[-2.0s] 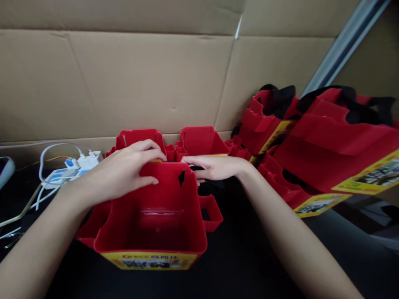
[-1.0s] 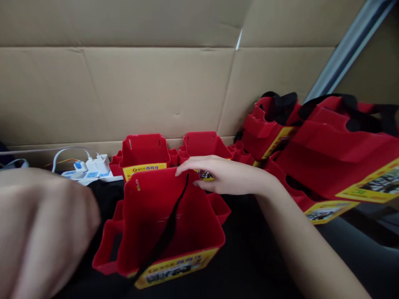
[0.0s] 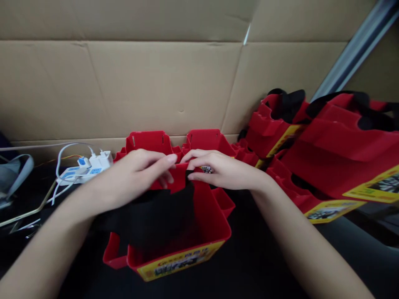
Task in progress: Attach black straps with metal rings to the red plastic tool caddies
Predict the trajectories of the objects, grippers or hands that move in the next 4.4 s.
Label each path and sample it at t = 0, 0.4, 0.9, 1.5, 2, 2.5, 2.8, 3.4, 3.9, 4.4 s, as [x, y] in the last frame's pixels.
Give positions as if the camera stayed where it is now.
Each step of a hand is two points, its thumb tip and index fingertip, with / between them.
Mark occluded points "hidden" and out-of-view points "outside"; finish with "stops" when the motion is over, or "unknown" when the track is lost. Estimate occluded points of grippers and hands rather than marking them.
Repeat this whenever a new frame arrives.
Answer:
red plastic tool caddy: [176, 228] [176, 224] [176, 225] [175, 225] [176, 227] [171, 225] [171, 225] [171, 225] [171, 225] [167, 225]
black strap with metal rings: [156, 212] [169, 199] [157, 181] [160, 194] [165, 210] [171, 175] [174, 184] [186, 188] [185, 216] [220, 188]
left hand: [171, 161]/[173, 177] [174, 206]/[173, 223] [147, 179]/[156, 179] [162, 221]/[185, 164] [147, 217]/[172, 225] [124, 182]/[135, 175] [163, 186]/[173, 182] [162, 194]/[163, 199] [137, 179]/[147, 183] [134, 160]/[141, 161]
right hand: [189, 175]/[188, 179] [193, 182]/[188, 180] [192, 179]/[192, 182] [189, 183]/[186, 185] [193, 191]/[184, 185] [220, 183]/[217, 184] [178, 193]/[177, 187] [175, 201]/[165, 174] [212, 220]/[188, 178] [165, 196]/[160, 198]

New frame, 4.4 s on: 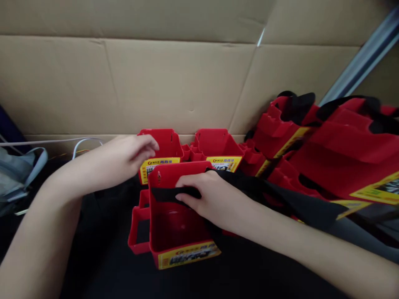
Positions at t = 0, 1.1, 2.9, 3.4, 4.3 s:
red plastic tool caddy: [184, 218] [179, 222] [188, 230] stops
black strap with metal rings: [237, 184] [229, 185] [179, 194] [192, 202] [189, 201]
left hand: [154, 155]/[160, 157] [153, 169]/[150, 175] [153, 172]/[162, 179] [126, 144]/[134, 138] [152, 173]/[158, 175]
right hand: [182, 191]/[177, 193] [171, 186]/[182, 208] [179, 173]/[175, 174] [179, 174]/[176, 177] [180, 170]/[177, 179]

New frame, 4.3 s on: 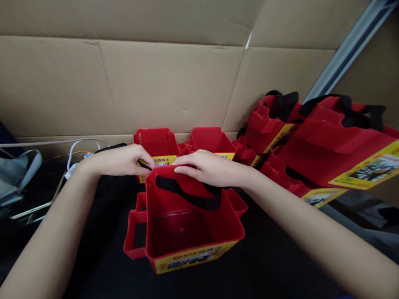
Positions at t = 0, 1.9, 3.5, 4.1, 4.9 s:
black strap with metal rings: [186, 195] [180, 191] [175, 160] [187, 140] [176, 143]
left hand: [150, 171]/[156, 172] [122, 157]/[123, 157] [181, 139]/[184, 144] [155, 150]/[180, 147] [184, 130]/[187, 137]
right hand: [177, 167]/[175, 175] [198, 167]/[195, 169] [182, 154]/[171, 159] [191, 139]/[186, 137] [182, 147]/[185, 149]

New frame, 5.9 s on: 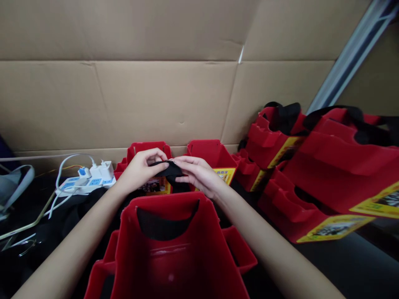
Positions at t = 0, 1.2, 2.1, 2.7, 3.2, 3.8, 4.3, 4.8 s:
black strap with metal rings: [171, 171] [169, 177] [175, 166] [179, 160] [176, 162] [176, 168] [172, 181] [173, 183]
left hand: [168, 165]/[167, 162] [169, 169]/[168, 167] [170, 166]/[165, 166] [168, 169]/[166, 169] [164, 163]/[160, 162] [162, 162]/[170, 149] [175, 187]/[171, 182] [172, 187]/[163, 185]
right hand: [175, 162]/[173, 160] [170, 171]/[171, 169] [197, 140]/[195, 145] [202, 140]/[198, 140] [177, 165]/[171, 162] [177, 166]/[174, 161] [171, 171]/[168, 170] [171, 171]/[170, 165]

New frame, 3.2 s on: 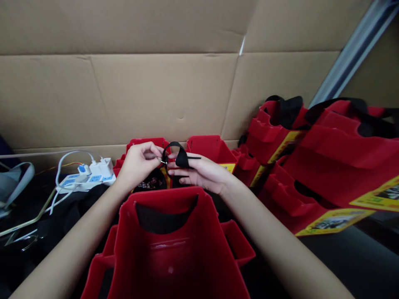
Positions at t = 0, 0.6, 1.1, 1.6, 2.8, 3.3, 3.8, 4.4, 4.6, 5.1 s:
black strap with metal rings: [175, 158] [175, 163] [171, 177] [171, 178] [163, 165] [169, 170] [170, 175] [169, 162] stops
left hand: [162, 159]/[159, 158] [160, 157]/[168, 144] [174, 182]/[169, 178] [171, 183]/[162, 180] [111, 106]/[121, 112] [169, 161]/[166, 169] [172, 163]/[168, 166] [171, 167]/[166, 163] [171, 158]/[167, 162] [174, 164]/[168, 165]
right hand: [176, 161]/[169, 158] [176, 161]/[173, 156] [169, 167]/[167, 165] [170, 166]/[168, 160] [184, 175]/[179, 168] [175, 156]/[177, 154] [175, 165]/[174, 152] [200, 149]/[198, 137] [197, 149]/[194, 140] [196, 145]/[197, 142]

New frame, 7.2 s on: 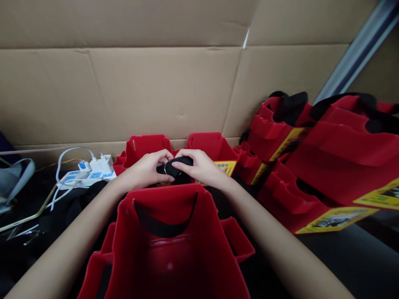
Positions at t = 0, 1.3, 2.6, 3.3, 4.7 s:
black strap with metal rings: [175, 169] [178, 168] [168, 157] [174, 161] [175, 169]
left hand: [174, 179]/[173, 164] [176, 162]/[175, 165] [156, 154]/[157, 131] [166, 169]/[175, 144] [169, 174]/[175, 160]
right hand: [173, 165]/[175, 167] [174, 159]/[178, 155] [172, 161]/[171, 149] [174, 162]/[170, 152] [181, 172]/[177, 167]

